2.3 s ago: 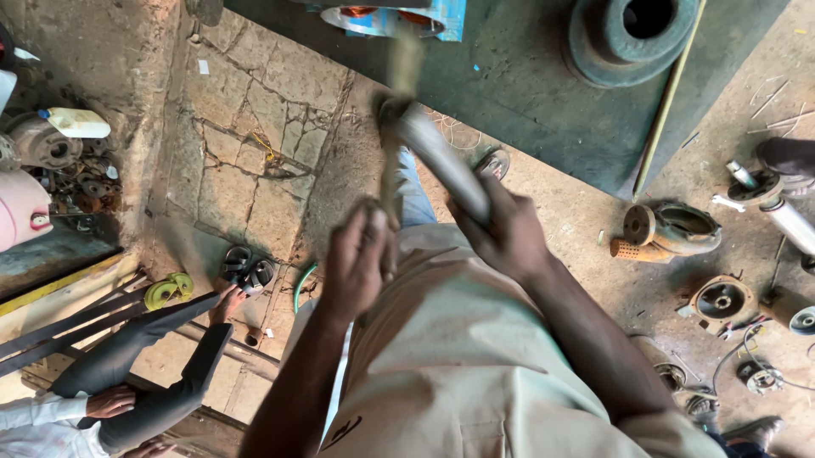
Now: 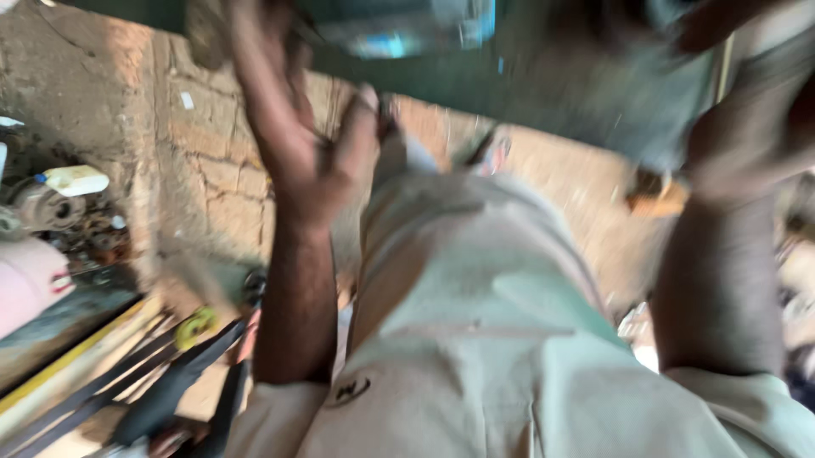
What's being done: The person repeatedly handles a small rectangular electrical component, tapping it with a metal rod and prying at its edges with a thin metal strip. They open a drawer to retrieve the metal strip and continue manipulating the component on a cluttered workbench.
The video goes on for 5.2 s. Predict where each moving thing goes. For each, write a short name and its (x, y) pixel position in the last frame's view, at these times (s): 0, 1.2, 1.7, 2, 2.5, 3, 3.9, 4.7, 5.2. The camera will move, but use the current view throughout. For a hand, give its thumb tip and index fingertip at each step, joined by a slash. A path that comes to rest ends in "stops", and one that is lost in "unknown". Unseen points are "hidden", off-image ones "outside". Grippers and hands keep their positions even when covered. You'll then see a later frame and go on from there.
blue motor with gray rectangular cover: (401, 23) (362, 23) (386, 20) (388, 13) outside outside outside (380, 11) (381, 14)
left hand: (364, 91)/(256, 26) (341, 105)/(266, 28) (362, 88)/(358, 55) (376, 65)/(388, 20) (378, 51)/(383, 23) (383, 57)/outside (392, 32)/(379, 27) (315, 78)/(312, 62) (347, 71)/outside
right hand: (694, 8)/(709, 6) (411, 51)/(421, 42) (439, 64)/(435, 35) (432, 74)/(421, 30) (463, 71)/(464, 43) (456, 52)/(467, 38) (446, 42)/(451, 38) (503, 70)/(519, 35) (472, 51)/outside

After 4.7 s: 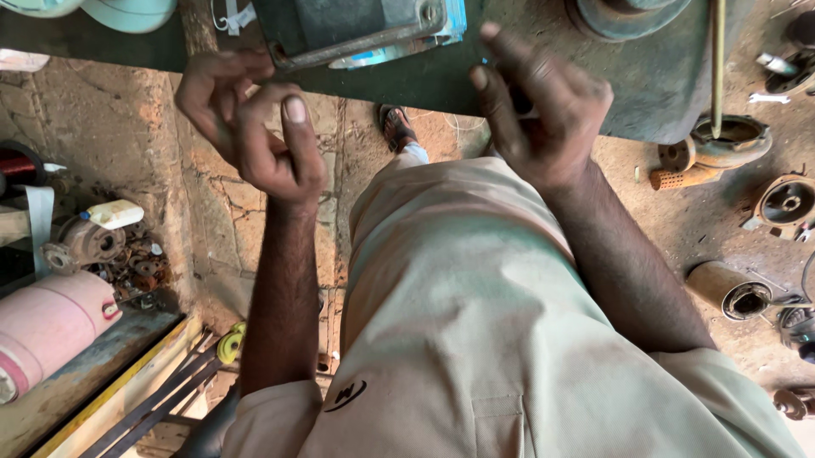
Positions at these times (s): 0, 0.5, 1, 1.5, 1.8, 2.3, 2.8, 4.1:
blue motor with gray rectangular cover: (357, 25) (357, 29) (400, 12) outside outside outside outside outside
left hand: (303, 98)/(299, 84) (333, 87)/(263, 17) (361, 86)/(308, 3) (389, 55)/(322, 1) (384, 56)/(322, 15) (366, 39)/outside (377, 50)/outside (236, 99)/(202, 39)
right hand: (480, 67)/(489, 32) (448, 53)/outside (438, 47)/outside (424, 48)/outside (419, 42)/outside (428, 32)/outside (423, 58)/outside (408, 1)/outside

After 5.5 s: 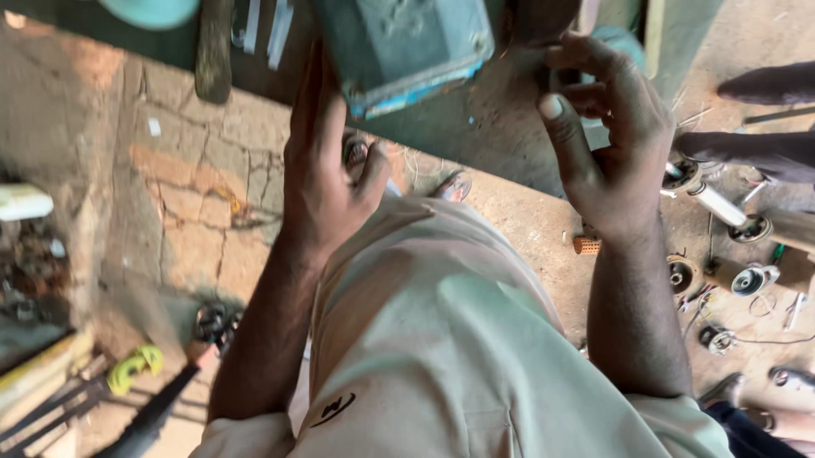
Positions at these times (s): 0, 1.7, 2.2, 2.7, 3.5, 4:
blue motor with gray rectangular cover: (405, 45) (374, 115) (384, 111) (368, 115) stops
left hand: (374, 143)/(336, 63) (418, 111)/(362, 73) (417, 107)/(384, 81) (398, 121)/(363, 79) (367, 169)/(320, 137) (367, 178)/(312, 149)

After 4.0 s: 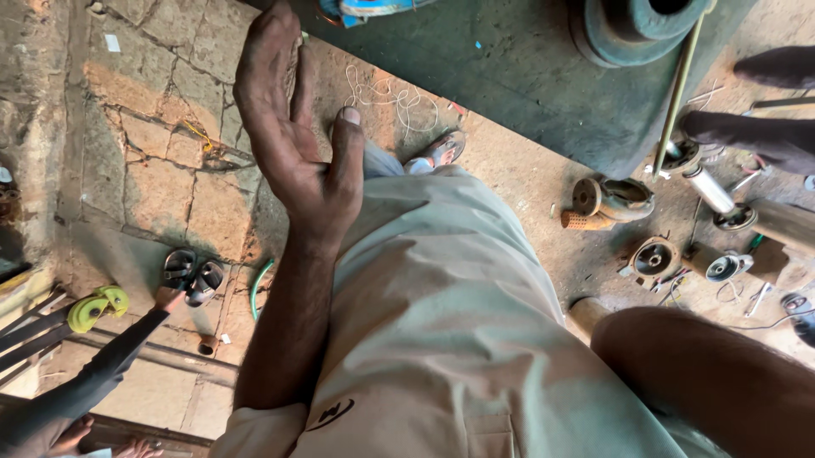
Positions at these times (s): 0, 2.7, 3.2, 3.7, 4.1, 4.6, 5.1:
left hand: (350, 112)/(276, 59) (244, 131)/(180, 82) (252, 133)/(197, 88) (277, 118)/(223, 71) (351, 79)/(283, 22) (361, 56)/outside outside

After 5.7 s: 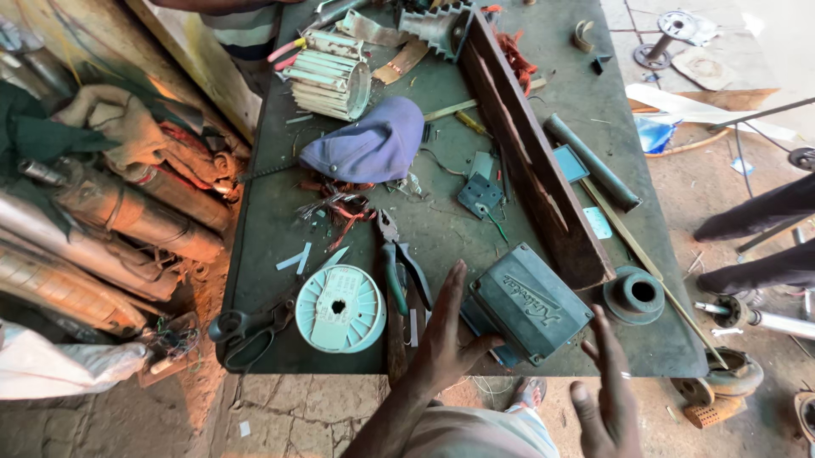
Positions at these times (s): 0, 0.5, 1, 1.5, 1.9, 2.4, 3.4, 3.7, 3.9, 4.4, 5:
blue motor with gray rectangular cover: (528, 303) (528, 303) (528, 303) (512, 314) (519, 305) (518, 306) (519, 304) (518, 307) (515, 306) (530, 306) (569, 300)
long brown wooden block: (528, 153) (528, 153) (528, 153) (528, 153) (528, 153) (545, 150) (603, 175) stops
round flanged metal bushing: (634, 295) (634, 295) (634, 295) (634, 295) (634, 295) (634, 295) (633, 294) (637, 298) (638, 301) (612, 282) (630, 283)
left hand: (502, 342)/(459, 270) (502, 339)/(461, 267) (512, 365)/(448, 283) (555, 359)/(478, 277) (558, 349)/(483, 269) (561, 348)/(484, 269) (559, 347)/(485, 270) (559, 352)/(490, 274) (545, 358)/(495, 268) (546, 368)/(530, 256) (589, 361)/(572, 244)
right hand: (578, 378)/(605, 316) (559, 369)/(594, 298) (572, 369)/(589, 298) (636, 340)/(657, 301) (607, 290)/(637, 254) (581, 257)/(596, 216) (613, 314)/(636, 258) (612, 316)/(640, 267) (608, 315)/(637, 271) (575, 304)/(599, 268) (575, 428)/(566, 385)

